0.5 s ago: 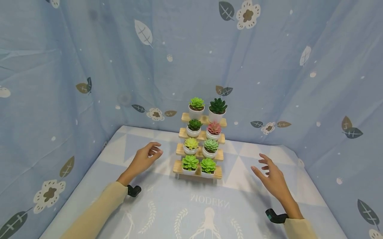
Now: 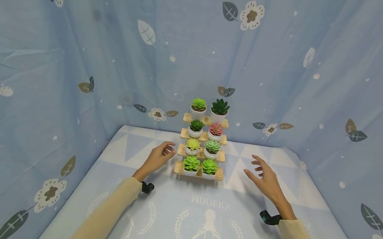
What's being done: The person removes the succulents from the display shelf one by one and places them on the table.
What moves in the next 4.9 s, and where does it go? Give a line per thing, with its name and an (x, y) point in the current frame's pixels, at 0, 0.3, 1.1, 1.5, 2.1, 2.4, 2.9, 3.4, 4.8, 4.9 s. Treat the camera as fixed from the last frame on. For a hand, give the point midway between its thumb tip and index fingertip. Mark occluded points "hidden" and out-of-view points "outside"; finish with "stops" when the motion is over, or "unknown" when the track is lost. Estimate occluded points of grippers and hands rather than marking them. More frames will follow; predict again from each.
right hand: (247, 163) (243, 164) (231, 167) (225, 169) (218, 168) (217, 167) (215, 168) stops

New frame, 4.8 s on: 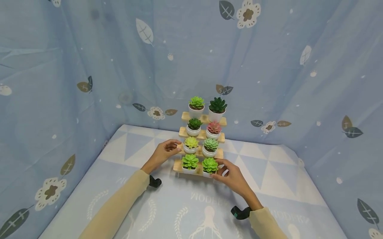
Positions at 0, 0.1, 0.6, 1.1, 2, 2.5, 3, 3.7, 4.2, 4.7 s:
green succulent in square white pot: (210, 167) (210, 167) (218, 167) (227, 164) (241, 156) (248, 155) (254, 153) (259, 156) (263, 156) (263, 155)
right hand: (210, 168) (210, 168) (219, 168) (228, 165) (243, 157) (250, 155) (257, 153) (261, 156) (265, 157) (266, 156)

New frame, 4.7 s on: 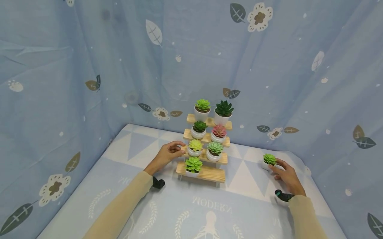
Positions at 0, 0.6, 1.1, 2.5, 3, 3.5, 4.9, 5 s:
right hand: (271, 162) (273, 162) (279, 158) (252, 156) (240, 158) (229, 163) (203, 172) (201, 171)

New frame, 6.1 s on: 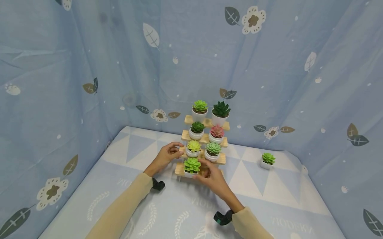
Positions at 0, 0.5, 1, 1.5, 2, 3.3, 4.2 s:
green succulent in square white pot: (192, 167) (192, 167) (192, 168) (197, 169) (202, 169) (221, 168) (232, 164)
right hand: (193, 167) (192, 167) (193, 168) (197, 169) (203, 168) (222, 169) (233, 164)

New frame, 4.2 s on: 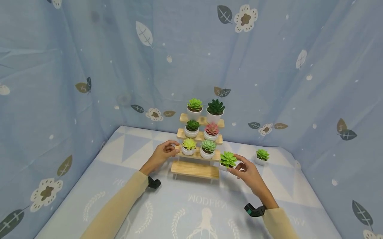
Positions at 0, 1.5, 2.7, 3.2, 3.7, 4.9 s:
green succulent in square white pot: (227, 161) (237, 153) (240, 154) stops
right hand: (228, 161) (239, 153) (242, 153) (242, 152) (242, 150) (235, 140)

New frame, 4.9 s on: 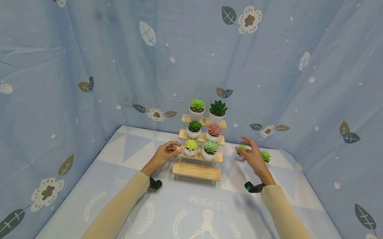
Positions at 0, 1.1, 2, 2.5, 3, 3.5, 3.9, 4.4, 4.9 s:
pale mint succulent in round white pot: (209, 150) (209, 150) (209, 150) (210, 150) (210, 150) (211, 151) (215, 152) (219, 153) (224, 154)
right hand: (237, 142) (221, 148) (212, 151) (209, 150) (208, 150) (209, 151) (213, 152) (218, 152) (223, 153)

